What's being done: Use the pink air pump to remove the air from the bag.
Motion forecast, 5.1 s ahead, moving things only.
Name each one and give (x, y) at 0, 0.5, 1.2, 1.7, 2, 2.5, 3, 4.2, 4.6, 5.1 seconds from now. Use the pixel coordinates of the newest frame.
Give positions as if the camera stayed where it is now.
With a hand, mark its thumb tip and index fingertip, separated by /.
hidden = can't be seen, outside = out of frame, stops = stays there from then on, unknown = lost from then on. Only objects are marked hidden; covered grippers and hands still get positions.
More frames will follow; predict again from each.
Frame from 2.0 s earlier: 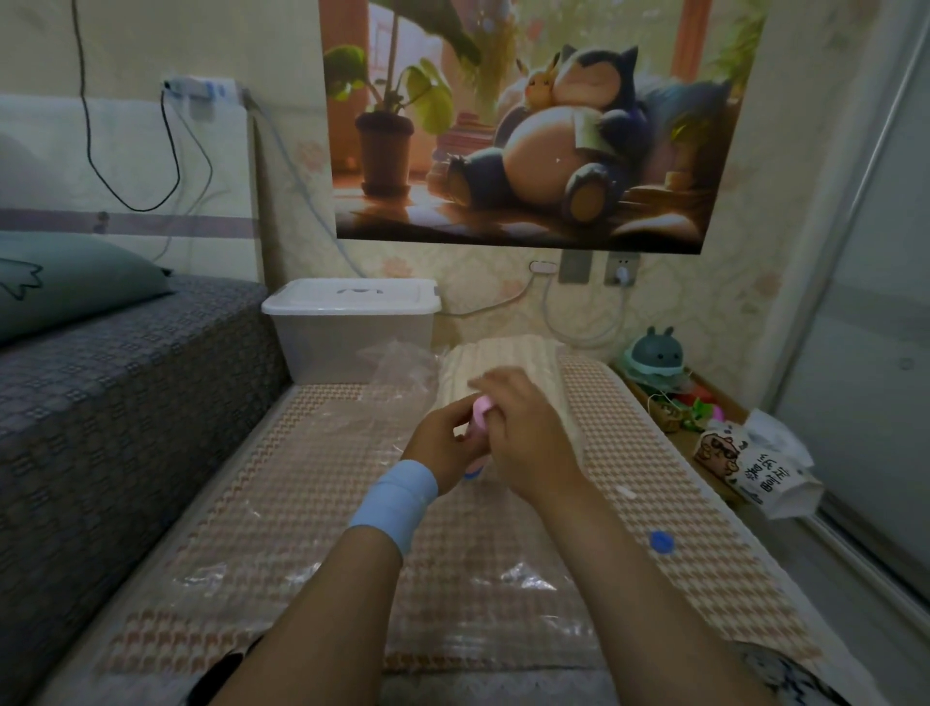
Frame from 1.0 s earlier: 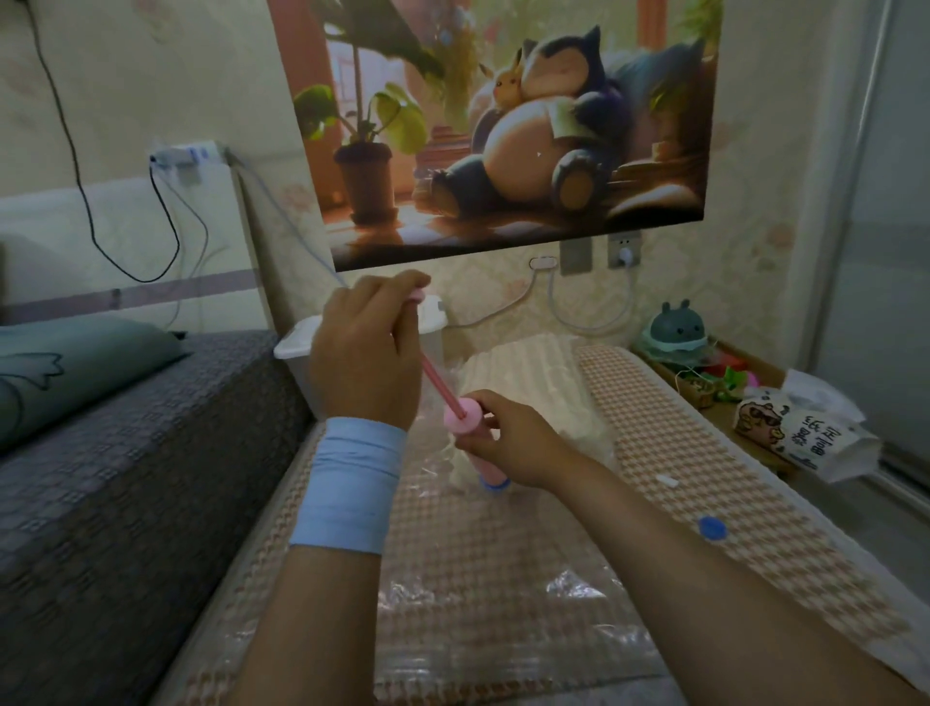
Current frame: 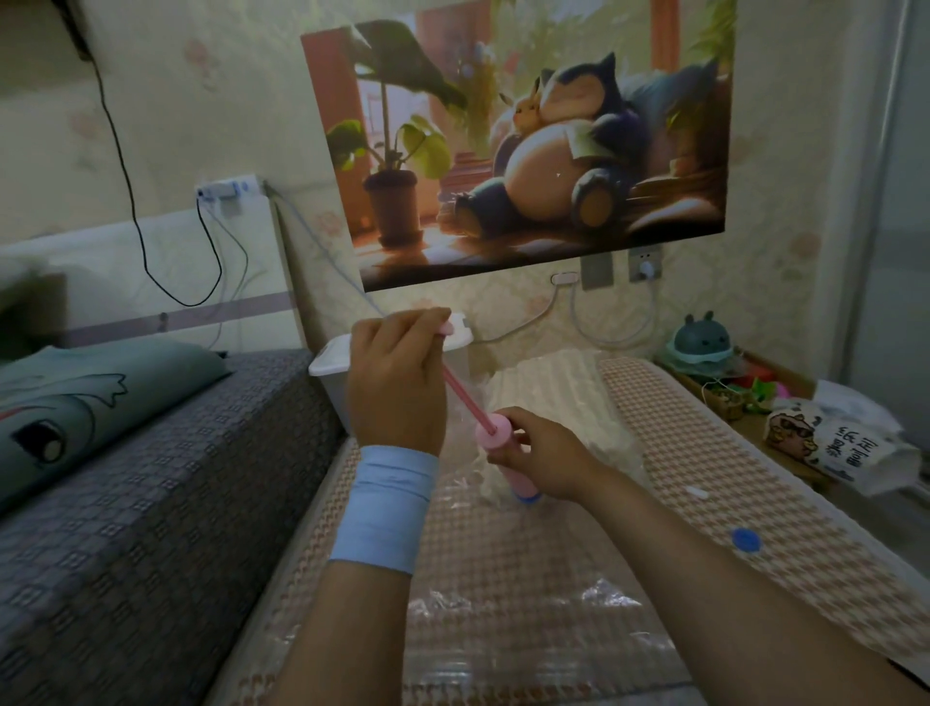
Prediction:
left hand: (429, 328)/(435, 312) (445, 310)/(452, 295) (486, 371)/(497, 358) (494, 373)/(503, 364) (454, 306)/(464, 287) (453, 312)/(460, 290) (455, 305)/(461, 284) (497, 405)/(506, 401) (475, 352)/(485, 346) (478, 354)/(482, 351)
right hand: (486, 458)/(486, 424) (489, 448)/(490, 418) (490, 433)/(493, 408) (491, 431)/(492, 409) (495, 439)/(493, 412) (492, 437)/(492, 410) stops

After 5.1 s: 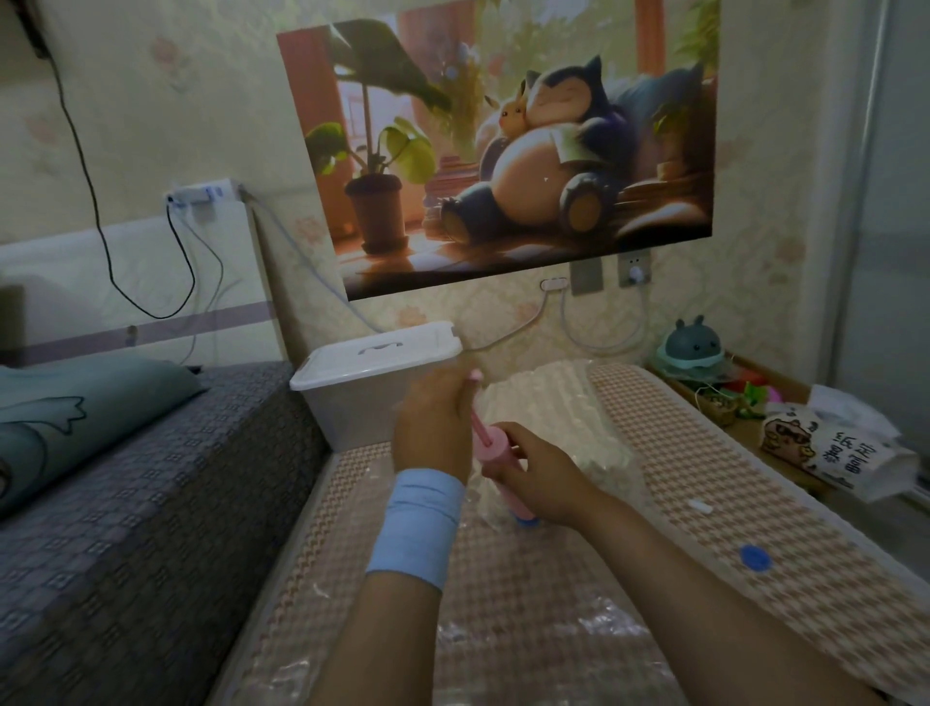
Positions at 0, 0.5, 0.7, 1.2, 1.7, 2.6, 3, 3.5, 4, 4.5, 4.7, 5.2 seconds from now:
left hand: (474, 372)/(478, 368) (477, 390)/(481, 386) (480, 407)/(486, 395) (489, 427)/(496, 413) (492, 425)/(499, 410) (466, 383)/(477, 367) (433, 327)/(440, 311) (429, 334)/(440, 311) (443, 346)/(454, 324) (456, 374)/(468, 357) (430, 354)/(441, 336) (432, 332)/(439, 313)

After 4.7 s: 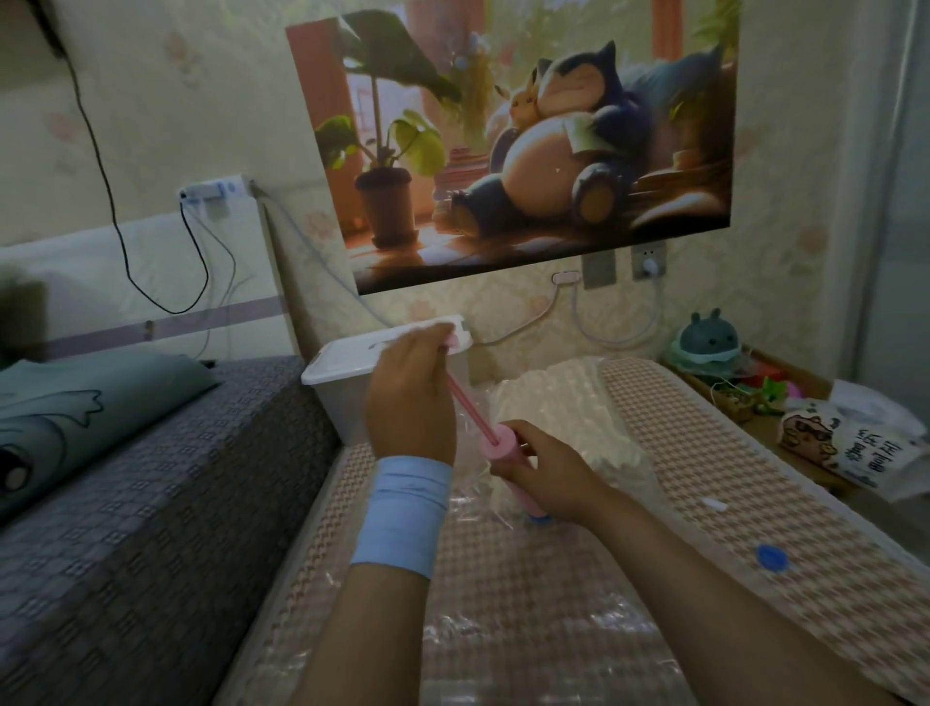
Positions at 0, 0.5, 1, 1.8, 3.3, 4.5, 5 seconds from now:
pink hand air pump: (503, 447) (505, 444) (508, 441) (538, 457) (560, 452) (557, 446) (553, 447)
left hand: (438, 348)/(448, 330) (439, 325)/(446, 307) (439, 320)/(445, 304) (534, 451)/(531, 418) (590, 456)/(574, 425) (577, 471)/(558, 425) (574, 469)/(555, 426)
right hand: (492, 464)/(491, 433) (494, 461)/(494, 430) (497, 456)/(496, 429) (531, 440)/(518, 376) (569, 406)/(550, 405) (576, 317)/(549, 301) (570, 324)/(544, 309)

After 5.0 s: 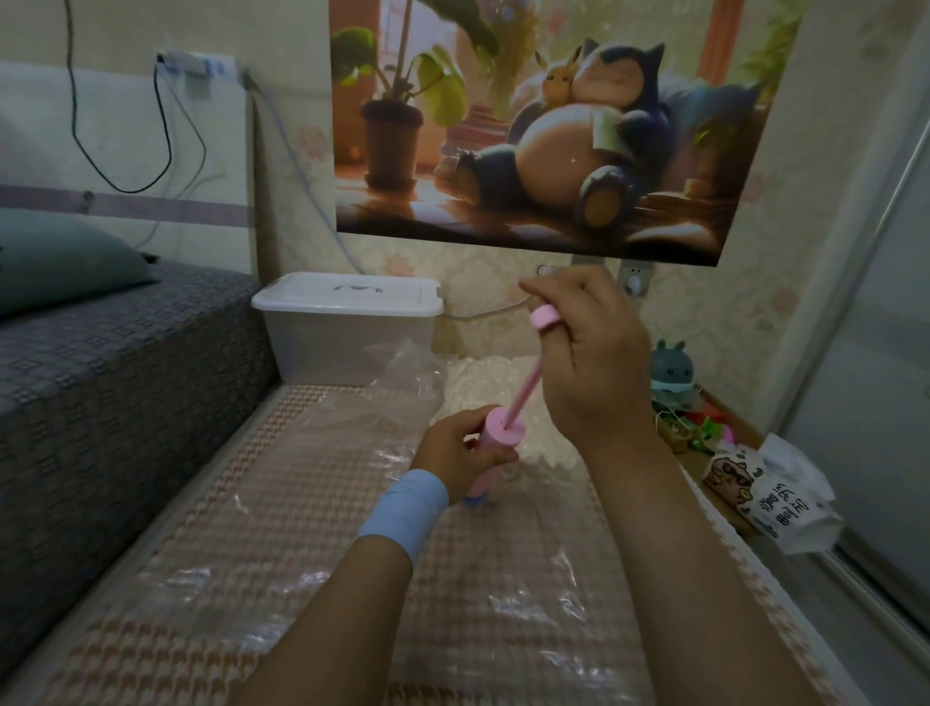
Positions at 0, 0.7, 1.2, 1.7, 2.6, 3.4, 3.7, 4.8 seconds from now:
right hand: (556, 304)/(532, 282) (535, 372)/(515, 360) (536, 372)/(514, 352) (545, 340)/(523, 317) (540, 332)/(522, 327) (519, 396)/(504, 384) (537, 337)/(515, 316) (529, 343)/(509, 335)

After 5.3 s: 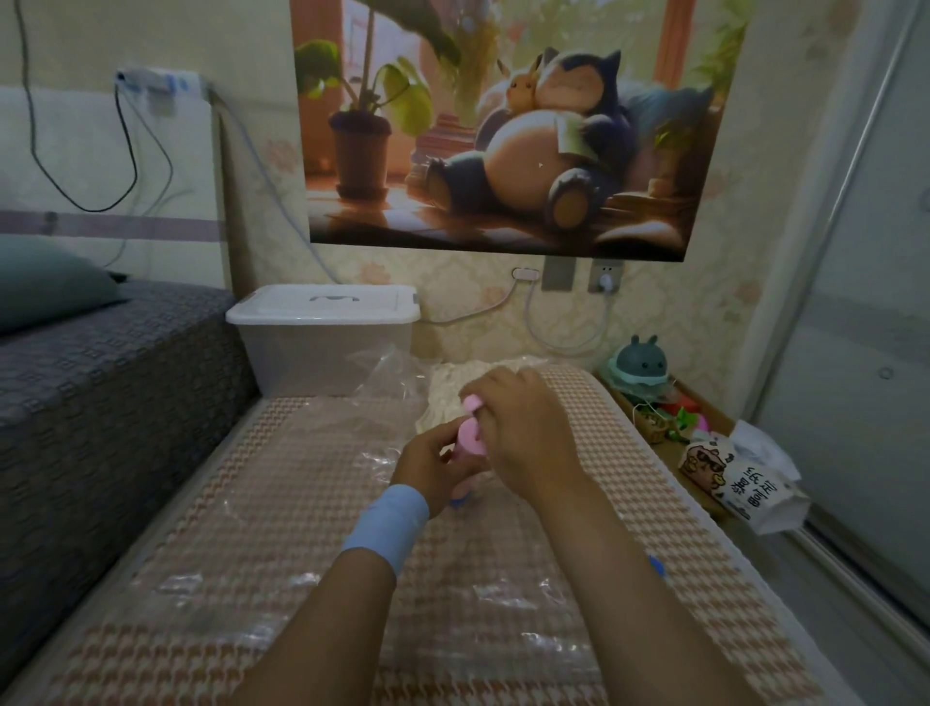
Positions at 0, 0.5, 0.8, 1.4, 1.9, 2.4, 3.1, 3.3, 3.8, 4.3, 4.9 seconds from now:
pink hand air pump: (469, 444) (472, 447) (480, 444) (479, 444) (475, 439) (471, 444) (472, 450) (473, 453) (460, 443) (447, 423) (444, 421)
left hand: (484, 463)/(484, 428) (488, 465)/(490, 435) (495, 468)/(489, 427) (489, 472)/(485, 427) (489, 467)/(483, 423) (484, 465)/(482, 426) (475, 467)/(495, 432) (431, 448)/(475, 418) (471, 395)/(462, 395) (433, 292)/(436, 295) (426, 284)/(425, 285)
right hand: (481, 405)/(468, 405) (483, 423)/(473, 425) (513, 340)/(492, 330) (510, 340)/(488, 328) (508, 328)/(482, 316) (490, 376)/(474, 373) (460, 445)/(466, 396) (458, 450)/(489, 380) (434, 444)/(444, 421) (418, 448)/(431, 416) (418, 447)/(431, 417)

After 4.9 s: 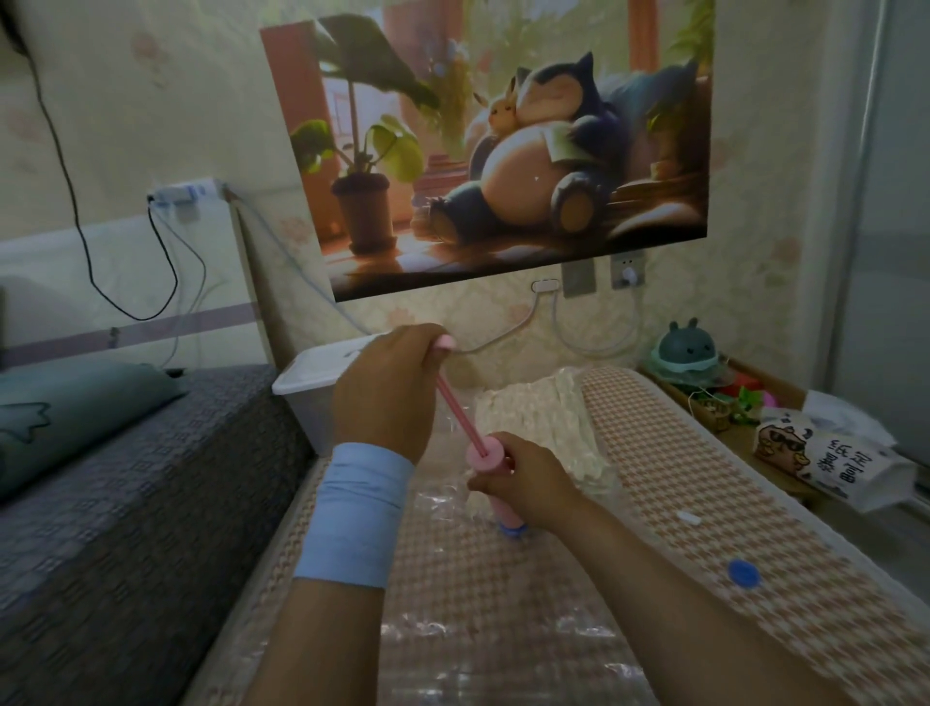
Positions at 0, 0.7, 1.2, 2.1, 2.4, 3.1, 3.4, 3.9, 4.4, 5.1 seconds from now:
pink hand air pump: (487, 459) (484, 458) (491, 466) (486, 461) (497, 479) (495, 473) (493, 466) (495, 480) (483, 469) (491, 466)
left hand: (439, 333)/(439, 332) (441, 329)/(445, 331) (476, 408)/(481, 399) (451, 334)/(451, 340) (492, 429)/(494, 434) (488, 406)/(488, 414) (472, 404)/(477, 396) (486, 432)/(486, 439) (440, 353)/(442, 346) (454, 351)/(457, 349)

